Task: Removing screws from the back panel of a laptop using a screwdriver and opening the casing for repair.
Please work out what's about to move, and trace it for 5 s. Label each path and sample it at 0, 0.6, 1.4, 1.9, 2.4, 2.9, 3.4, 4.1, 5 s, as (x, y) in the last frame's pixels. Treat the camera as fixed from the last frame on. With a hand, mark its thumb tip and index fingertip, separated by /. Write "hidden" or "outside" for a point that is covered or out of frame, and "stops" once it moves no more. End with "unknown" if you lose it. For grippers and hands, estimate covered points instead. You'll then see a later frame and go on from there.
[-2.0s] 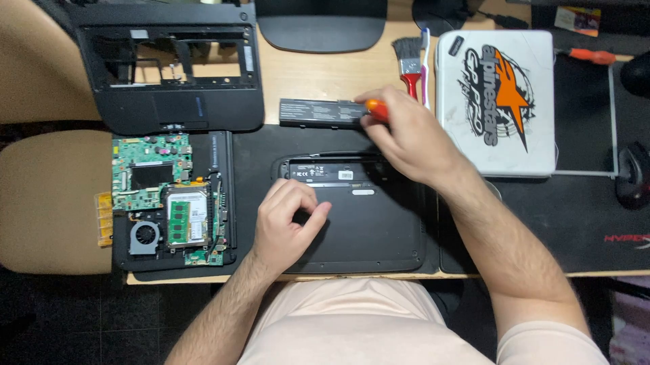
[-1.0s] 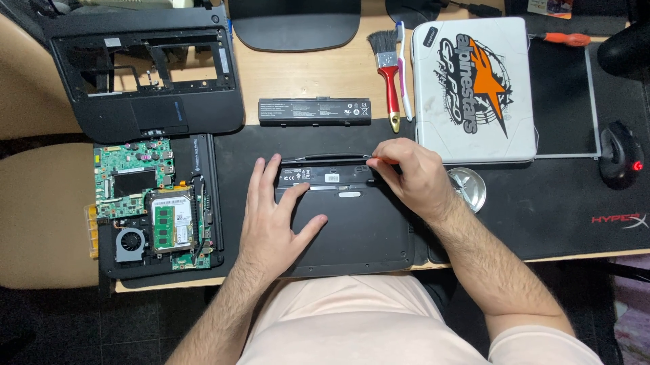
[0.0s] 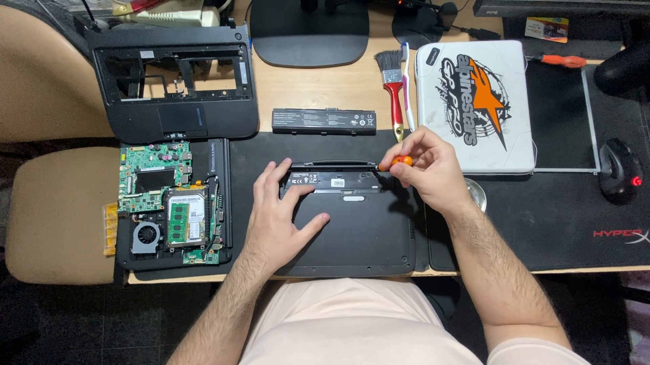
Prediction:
orange and red screwdriver: (400, 161) (386, 162) (388, 164) (383, 165) (389, 161) (387, 159) (387, 160) (390, 166) (384, 159)
right hand: (388, 167)/(402, 155) (391, 159)/(384, 157) (385, 168)/(384, 158) (392, 160)/(370, 160) (379, 177)/(383, 146) (379, 165)/(372, 149) (379, 165)/(372, 151) (381, 177)/(393, 157) (384, 163)/(375, 149)

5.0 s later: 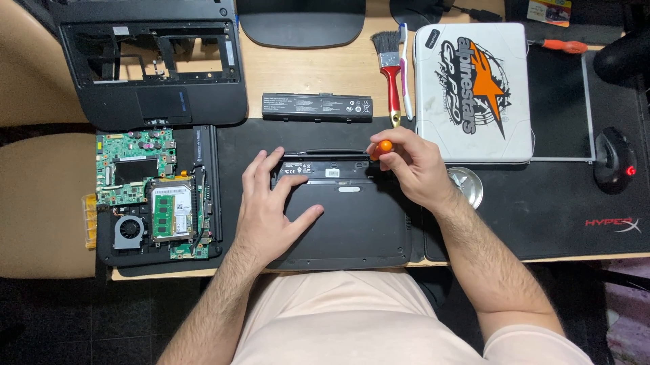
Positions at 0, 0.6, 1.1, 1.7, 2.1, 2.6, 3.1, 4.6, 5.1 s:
orange and red screwdriver: (382, 148) (392, 152) (396, 163) (398, 163) (398, 163) (385, 190) (386, 193) (380, 151) (385, 152)
right hand: (381, 153)/(372, 138) (399, 153)/(394, 140) (380, 164)/(394, 158) (381, 163)/(394, 157) (381, 163)/(394, 156) (372, 180)/(378, 184) (370, 185)/(378, 187) (376, 149)/(370, 125) (392, 145)/(390, 142)

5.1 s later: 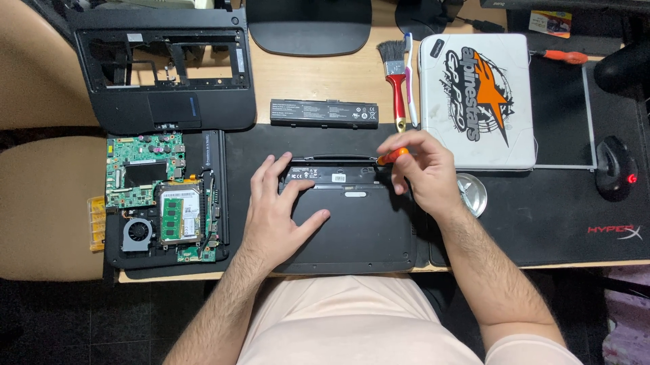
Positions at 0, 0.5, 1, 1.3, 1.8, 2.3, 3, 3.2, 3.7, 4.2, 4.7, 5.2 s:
orange and red screwdriver: (391, 157) (392, 154) (396, 150) (393, 155) (396, 157) (393, 158) (396, 152) (400, 155) (404, 160) (400, 186) (399, 193) (400, 193)
left hand: (327, 211)/(311, 184) (327, 212)/(311, 185) (327, 213)/(311, 185) (327, 213)/(311, 185) (328, 212)/(312, 181) (383, 208)/(372, 174) (384, 206)/(372, 174) (383, 206)/(371, 171) (383, 206)/(371, 171) (377, 190)/(370, 168) stops
right hand: (399, 151)/(397, 148) (406, 149)/(383, 132) (404, 148)/(392, 133) (396, 157)/(387, 146) (402, 159)/(390, 150) (402, 156)/(398, 149) (410, 150)/(399, 126) (401, 153)/(393, 144) (402, 162)/(394, 150) (382, 176)/(394, 177) (384, 183)/(395, 192) (385, 181)/(395, 192)

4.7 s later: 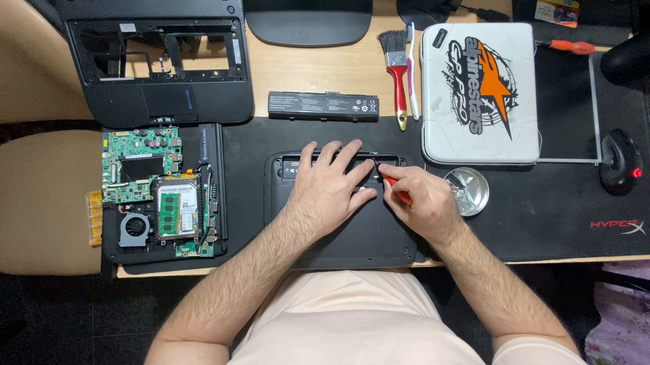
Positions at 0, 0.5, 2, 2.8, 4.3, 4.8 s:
orange and red screwdriver: (397, 189) (398, 189) (401, 176) (390, 158) (398, 152) (397, 154)
right hand: (382, 179)/(393, 188) (383, 177)/(394, 188) (385, 171)/(402, 172) (382, 165)/(393, 151) (422, 147)/(402, 129) (423, 150)/(401, 139)

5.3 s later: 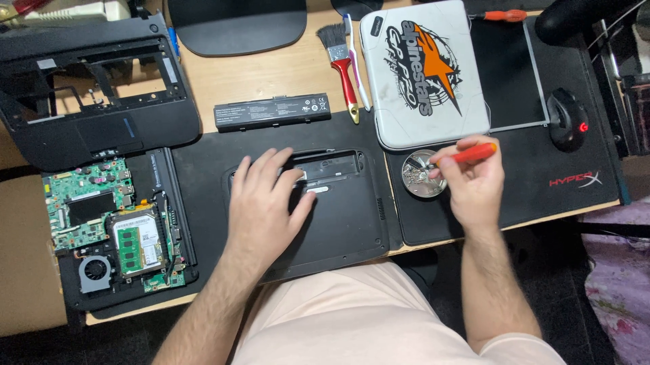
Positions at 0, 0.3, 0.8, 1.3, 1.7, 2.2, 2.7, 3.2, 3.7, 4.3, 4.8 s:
orange and red screwdriver: (465, 156) (468, 162) (467, 163) (328, 152) (301, 151) (275, 166) (269, 169) (270, 171) (273, 168) stops
left hand: (311, 195)/(301, 175) (282, 212)/(267, 185) (283, 216)/(271, 194) (282, 212)/(257, 188) (284, 208)/(263, 184) (286, 210)/(267, 179) (285, 210)/(268, 178) (259, 196)/(254, 198) (279, 197)/(265, 180) stops
right hand: (442, 156)/(462, 145) (443, 161)/(446, 159) (448, 155)/(453, 159) (319, 160)/(322, 129) (294, 157)/(292, 134) (272, 170)/(268, 161) (266, 167)/(241, 157) (271, 170)/(252, 170) (275, 166)/(269, 153) (271, 176)/(272, 163) (282, 159)/(266, 162)

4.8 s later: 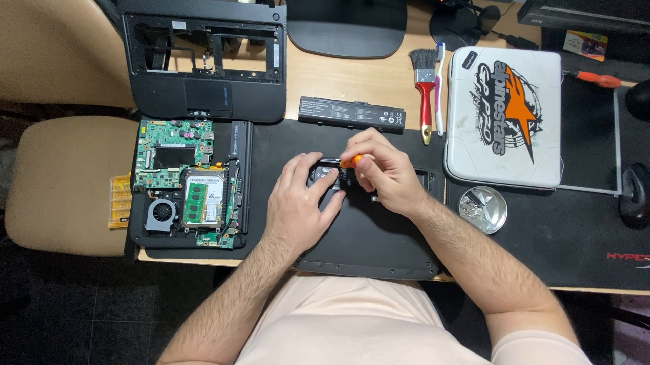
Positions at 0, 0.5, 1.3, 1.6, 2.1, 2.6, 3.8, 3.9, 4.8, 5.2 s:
orange and red screwdriver: (353, 161) (356, 160) (360, 162) (370, 155) (366, 163) (374, 168) (531, 213) (522, 214) (415, 169) (410, 171)
left hand: (341, 192)/(335, 173) (340, 192)/(335, 173) (339, 190)/(333, 178) (337, 189)/(332, 179) (337, 189)/(331, 177) (337, 189)/(331, 177) (336, 192)/(325, 198) (341, 200)/(316, 212) (336, 199)/(314, 164) (336, 199)/(314, 163)
right hand: (361, 157)/(344, 156) (366, 154)/(344, 139) (352, 166)/(349, 158) (372, 150)/(365, 147) (353, 163)/(351, 162) (366, 167)/(366, 166) (514, 202)/(526, 205) (502, 206)/(515, 206) (404, 176)/(427, 144) (401, 175)/(416, 150)

